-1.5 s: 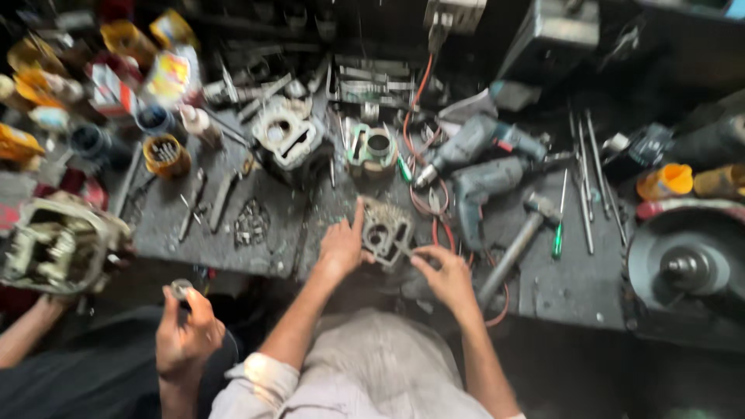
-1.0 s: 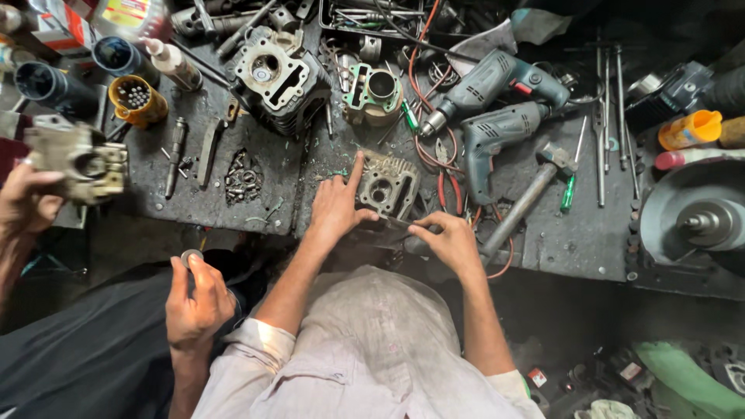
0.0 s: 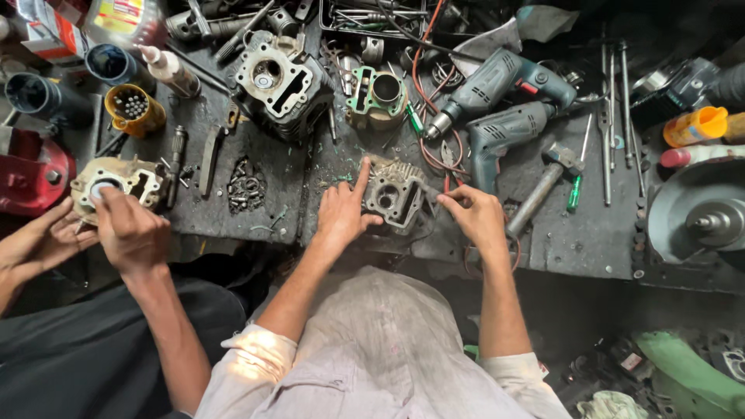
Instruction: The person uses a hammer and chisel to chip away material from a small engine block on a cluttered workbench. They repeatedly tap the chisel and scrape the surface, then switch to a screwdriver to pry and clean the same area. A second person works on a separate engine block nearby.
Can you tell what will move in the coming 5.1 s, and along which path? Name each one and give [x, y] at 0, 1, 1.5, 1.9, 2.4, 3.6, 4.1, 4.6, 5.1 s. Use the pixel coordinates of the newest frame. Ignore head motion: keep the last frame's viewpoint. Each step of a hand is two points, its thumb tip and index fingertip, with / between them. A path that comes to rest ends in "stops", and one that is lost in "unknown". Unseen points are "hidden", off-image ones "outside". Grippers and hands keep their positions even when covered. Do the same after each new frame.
metal file with grey handle: [452, 203] [455, 199] [456, 214] [473, 237] [483, 264] [422, 251] [438, 262] [436, 240] [435, 241]
left hand: [381, 223]/[365, 159] [385, 222]/[369, 157] [389, 226]/[373, 160] [409, 234]/[380, 171] [426, 249]/[392, 192] [367, 243]/[334, 185] [379, 254]/[349, 195] stops
right hand: [437, 208]/[447, 201] [442, 205]/[454, 201] [446, 212]/[457, 207] [462, 230]/[472, 222] [474, 261]/[480, 255] [416, 252]/[426, 244] [429, 257]/[436, 248] [427, 245]/[434, 235] [425, 237]/[431, 227]

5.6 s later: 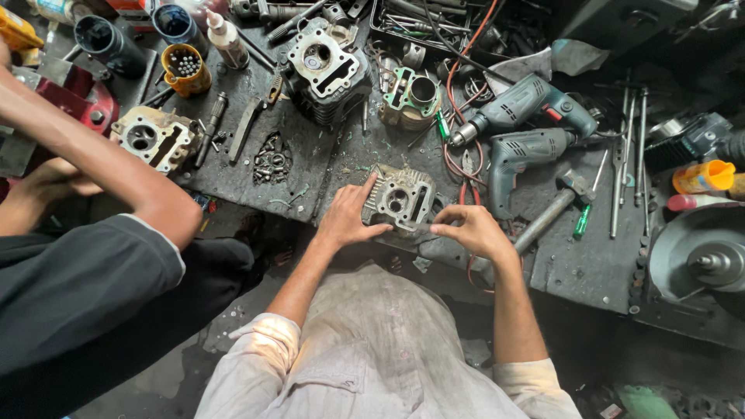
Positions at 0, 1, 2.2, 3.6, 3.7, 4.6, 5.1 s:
metal file with grey handle: [442, 229] [453, 209] [452, 214] [455, 214] [458, 205] [442, 233] [441, 234]
right hand: [433, 229]/[438, 222] [440, 218]/[452, 212] [442, 214]/[453, 210] [443, 210]/[457, 207] [445, 206]/[461, 205] [433, 231]/[446, 230] [433, 227]/[445, 232]

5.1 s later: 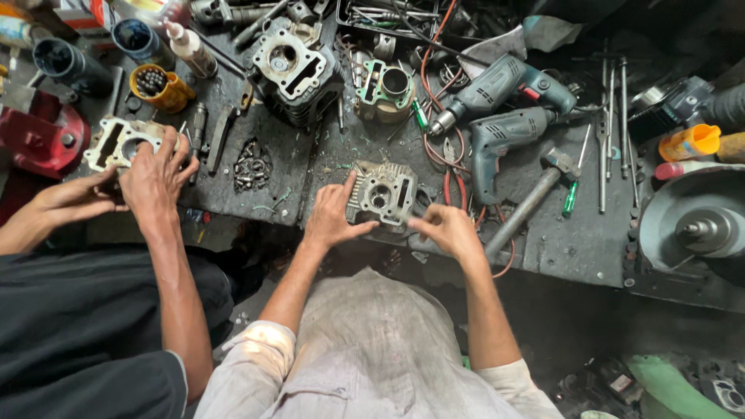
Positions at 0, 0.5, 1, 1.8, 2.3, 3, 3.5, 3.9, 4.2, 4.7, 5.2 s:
metal file with grey handle: [421, 226] [423, 224] [413, 234] [420, 229] [418, 230] [417, 236] [415, 234] [413, 234] [427, 214] [466, 209] [397, 236]
right hand: [412, 220]/[426, 223] [411, 224]/[424, 227] [401, 231]/[417, 237] [408, 224]/[421, 229] [408, 226]/[421, 231] [406, 232]/[420, 239] [407, 232]/[420, 236] [406, 227]/[420, 232] [419, 208]/[426, 200] [449, 200]/[458, 171] [378, 211]/[384, 208]

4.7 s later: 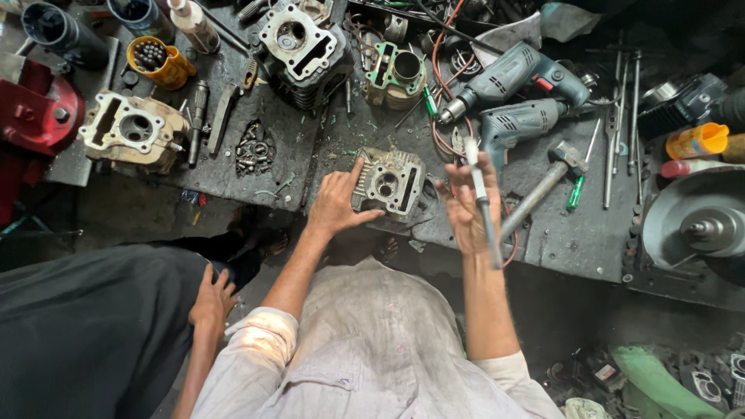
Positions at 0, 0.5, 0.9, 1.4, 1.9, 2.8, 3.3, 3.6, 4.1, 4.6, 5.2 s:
metal file with grey handle: [483, 204] [409, 227] [391, 223] [407, 229] [400, 233] [400, 232] [418, 223] [425, 218] [429, 210] stops
right hand: [466, 193]/[477, 164] [390, 201]/[397, 199] [380, 197]/[389, 204] [396, 200]/[398, 211] [387, 203]/[389, 211] [390, 205]/[391, 212] [397, 199]/[399, 209] [404, 195]/[407, 206] [406, 190]/[409, 199] [405, 195]/[409, 205] [409, 187]/[411, 198]

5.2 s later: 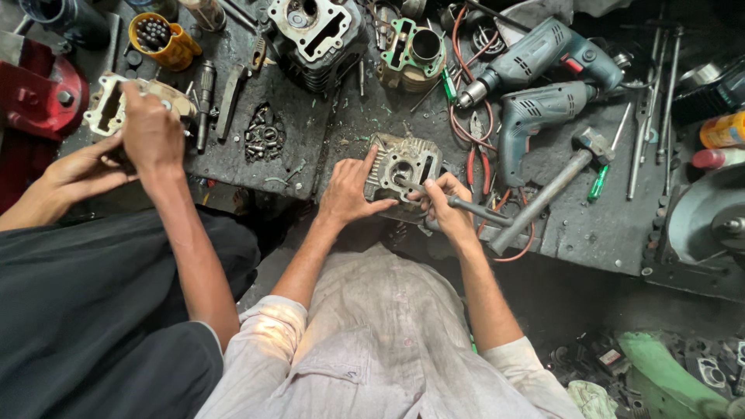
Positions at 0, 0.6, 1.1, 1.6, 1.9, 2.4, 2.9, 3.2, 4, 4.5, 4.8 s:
metal file with grey handle: [451, 200] [458, 179] [441, 157] [455, 158] [458, 169] [459, 173] [436, 178] [434, 184] [423, 228] stops
right hand: [428, 180]/[430, 191] [428, 169]/[434, 181] [417, 165]/[426, 174] [424, 157]/[434, 166] [430, 159]/[434, 168] [430, 168]/[436, 180] [418, 171]/[425, 173] [409, 174]/[418, 181] [409, 197]/[418, 204] [403, 200]/[410, 203] [409, 202]/[417, 206]

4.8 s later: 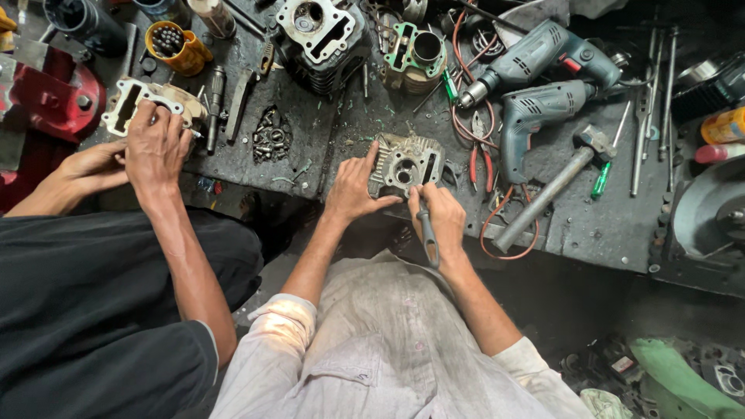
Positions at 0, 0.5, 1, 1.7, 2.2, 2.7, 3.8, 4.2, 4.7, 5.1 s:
metal file with grey handle: [424, 216] [414, 219] [420, 220] [414, 212] [410, 210] [418, 212] [422, 213] [414, 199] [441, 210] [419, 206]
right hand: [412, 190]/[420, 194] [402, 193]/[411, 198] [410, 194]/[418, 199] [403, 187]/[413, 193] [399, 185]/[408, 189] [407, 185]/[416, 192] [409, 183]/[417, 187] [403, 178]/[412, 181] [424, 182]/[426, 190] [405, 179]/[413, 186]

